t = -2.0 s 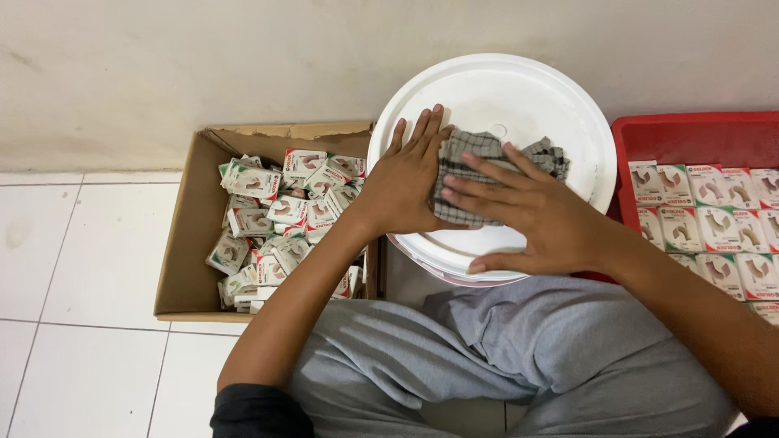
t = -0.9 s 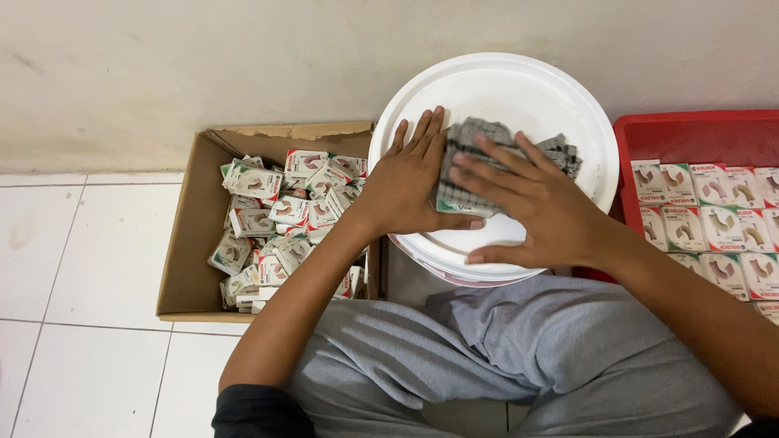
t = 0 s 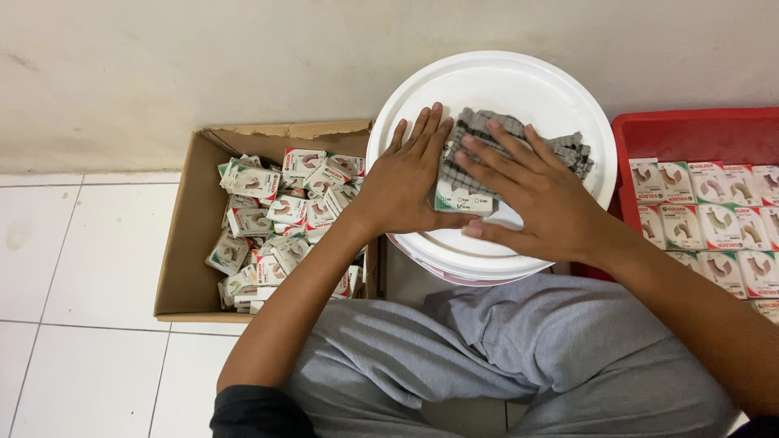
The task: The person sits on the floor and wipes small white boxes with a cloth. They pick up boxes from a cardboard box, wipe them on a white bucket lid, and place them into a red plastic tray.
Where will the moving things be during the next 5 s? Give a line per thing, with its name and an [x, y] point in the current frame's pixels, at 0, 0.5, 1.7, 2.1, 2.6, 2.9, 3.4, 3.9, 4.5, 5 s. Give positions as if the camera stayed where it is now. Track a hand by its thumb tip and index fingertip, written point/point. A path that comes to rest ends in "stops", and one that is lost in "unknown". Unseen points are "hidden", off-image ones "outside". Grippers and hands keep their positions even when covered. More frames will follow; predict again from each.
gray checkered cloth: [511, 151] [498, 167] [499, 164] [496, 168] [540, 123] [541, 139] stops
small white cable clip box: [463, 195] hidden hidden hidden [464, 177] [467, 174] [482, 167] outside [748, 170] [722, 172]
left hand: [476, 220]/[449, 119] [479, 227]/[449, 110] [476, 226]/[448, 114] [477, 227]/[449, 120] [478, 219]/[441, 117] [474, 220]/[434, 118] [484, 213]/[443, 131] [778, 192]/[760, 69] [703, 202]/[704, 145] [687, 199]/[676, 154]
right hand: [469, 231]/[458, 156] [471, 253]/[447, 189] [469, 246]/[449, 184] [477, 244]/[451, 190] [482, 230]/[485, 143] [477, 225]/[499, 124] [498, 215]/[514, 118] outside [758, 210]/[778, 158] [740, 200]/[757, 160]

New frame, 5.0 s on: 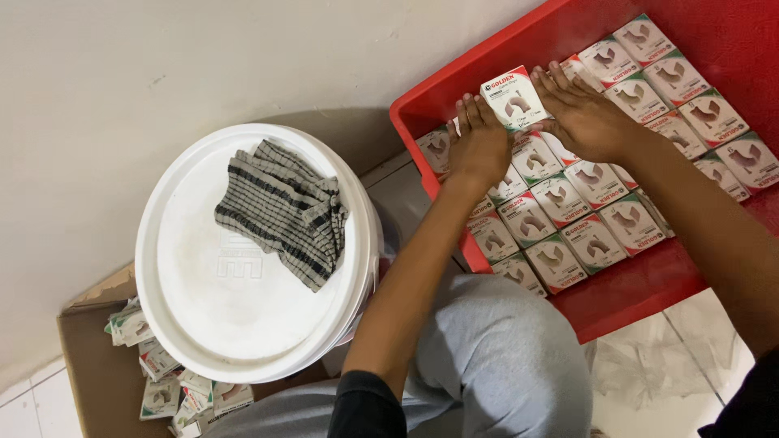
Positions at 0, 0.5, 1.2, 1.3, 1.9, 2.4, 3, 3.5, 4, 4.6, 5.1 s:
small white cable clip box: [515, 101] [516, 109] [503, 114] [504, 115] [513, 116] hidden hidden hidden hidden hidden hidden
left hand: [508, 137]/[476, 99] [496, 140]/[483, 109] [497, 166]/[500, 111] [502, 171]/[499, 112] [507, 139]/[491, 63] [349, 223]/[264, 114] [97, 437]/outside [187, 406]/[129, 376] [170, 347]/[100, 347] [185, 332]/[100, 346] [166, 335]/[100, 349]
right hand: [538, 125]/[535, 76] [537, 130]/[534, 88] [528, 134]/[522, 95] [526, 135]/[520, 96] [505, 146]/[509, 50] [311, 229]/[265, 146] outside [177, 367]/[127, 351] [175, 341]/[129, 322] [172, 325]/[137, 316] [156, 347]/[123, 319]

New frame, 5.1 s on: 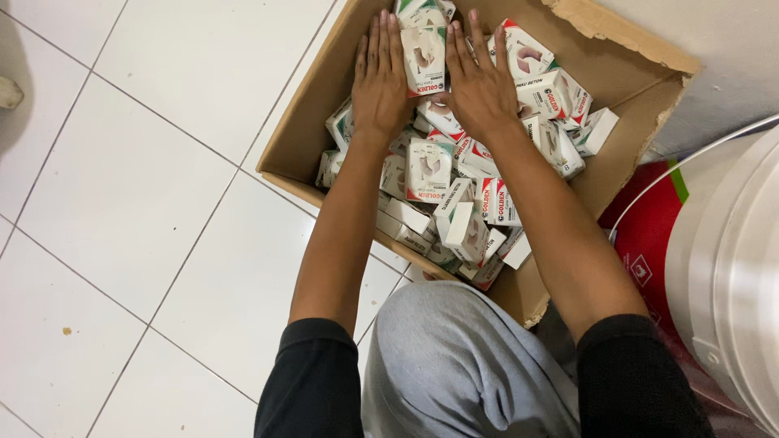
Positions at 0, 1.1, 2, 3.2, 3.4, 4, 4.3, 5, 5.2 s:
small white cable clip box: [424, 61] outside outside outside outside outside outside stops
left hand: [422, 83]/[391, 20] outside outside outside outside outside outside outside outside
right hand: [428, 95]/[449, 26] outside outside outside outside outside outside outside outside

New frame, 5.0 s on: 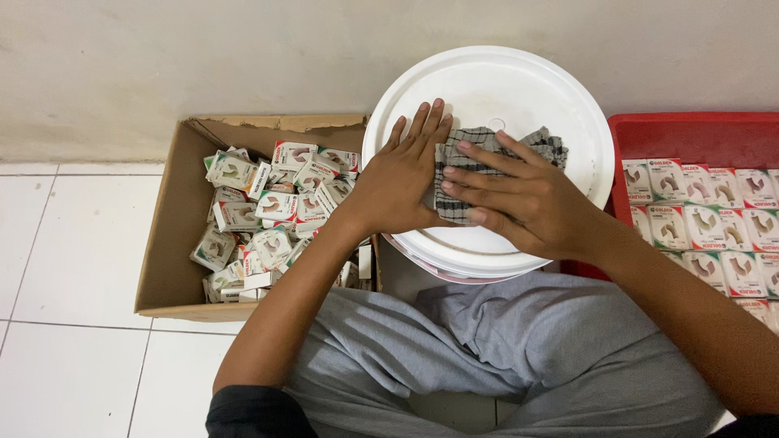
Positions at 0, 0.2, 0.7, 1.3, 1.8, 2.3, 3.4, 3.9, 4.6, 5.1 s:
gray checkered cloth: [493, 168] [512, 146] [521, 142] [549, 118] [549, 118] [549, 118] [533, 119] [507, 155] stops
small white cable clip box: [464, 183] [464, 183] [465, 179] [468, 176] [468, 157] [470, 177] [466, 174] [456, 197] [461, 183] [463, 189]
left hand: [457, 218]/[451, 117] [476, 225]/[451, 117] [475, 225]/[451, 119] [474, 226]/[451, 119] [461, 197]/[458, 109] [460, 151]/[444, 162] [460, 236]/[437, 123] [472, 229]/[456, 133] [472, 226]/[448, 132] [470, 225]/[445, 129]
right hand: [472, 214]/[445, 191] [488, 176]/[468, 144] [498, 175]/[476, 138] [491, 227]/[485, 125] [488, 200]/[495, 111] [490, 148]/[495, 141] [513, 151]/[511, 114] [468, 194]/[447, 172] [456, 215]/[451, 152] [459, 228]/[445, 156]

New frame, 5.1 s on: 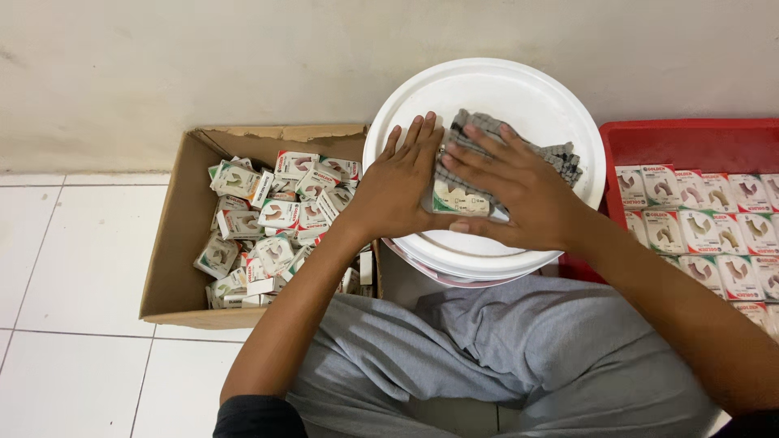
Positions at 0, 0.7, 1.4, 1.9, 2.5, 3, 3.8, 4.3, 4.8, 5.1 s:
gray checkered cloth: [502, 158] [489, 174] [504, 153] [494, 169] [495, 177] [493, 174] [496, 167] [490, 173] [488, 180] [500, 156]
left hand: [467, 230]/[442, 138] [467, 230]/[444, 136] [465, 228]/[445, 132] [467, 230]/[443, 129] [461, 228]/[443, 132] [459, 233]/[442, 132] [466, 222]/[443, 131] [465, 225]/[444, 131] [427, 216]/[443, 126] [466, 221]/[443, 128]
right hand: [456, 232]/[442, 163] [455, 264]/[434, 201] [452, 235]/[446, 155] [456, 256]/[441, 197] [465, 262]/[443, 209] [461, 269]/[441, 211] [459, 233]/[447, 169] [460, 245]/[442, 195] [462, 262]/[441, 207] [458, 221]/[456, 148]

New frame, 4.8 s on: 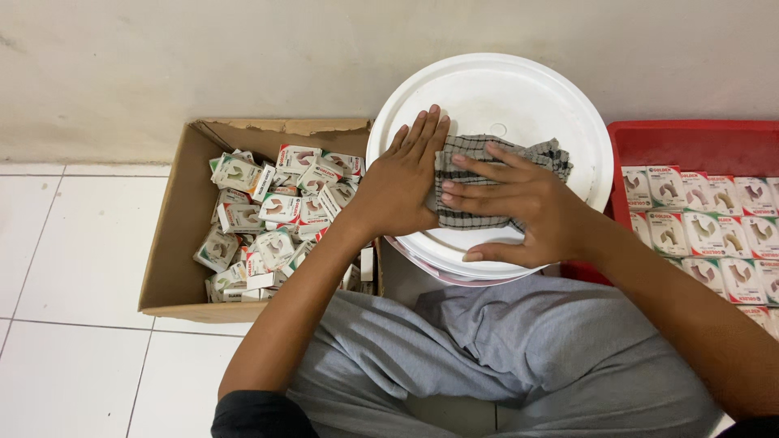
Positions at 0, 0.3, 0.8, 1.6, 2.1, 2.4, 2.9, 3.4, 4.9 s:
gray checkered cloth: [494, 178] [507, 153] [495, 171] [511, 149] [505, 156] [508, 158] [517, 149] stops
left hand: [430, 213]/[448, 121] [469, 219]/[448, 123] [472, 224]/[447, 125] stops
right hand: [465, 260]/[445, 204] [462, 219]/[461, 144] [462, 242]/[445, 178] [472, 195]/[465, 138] [472, 207]/[456, 154] [473, 206]/[457, 156] [477, 190]/[468, 139] [474, 198]/[461, 147] [470, 209]/[463, 147]

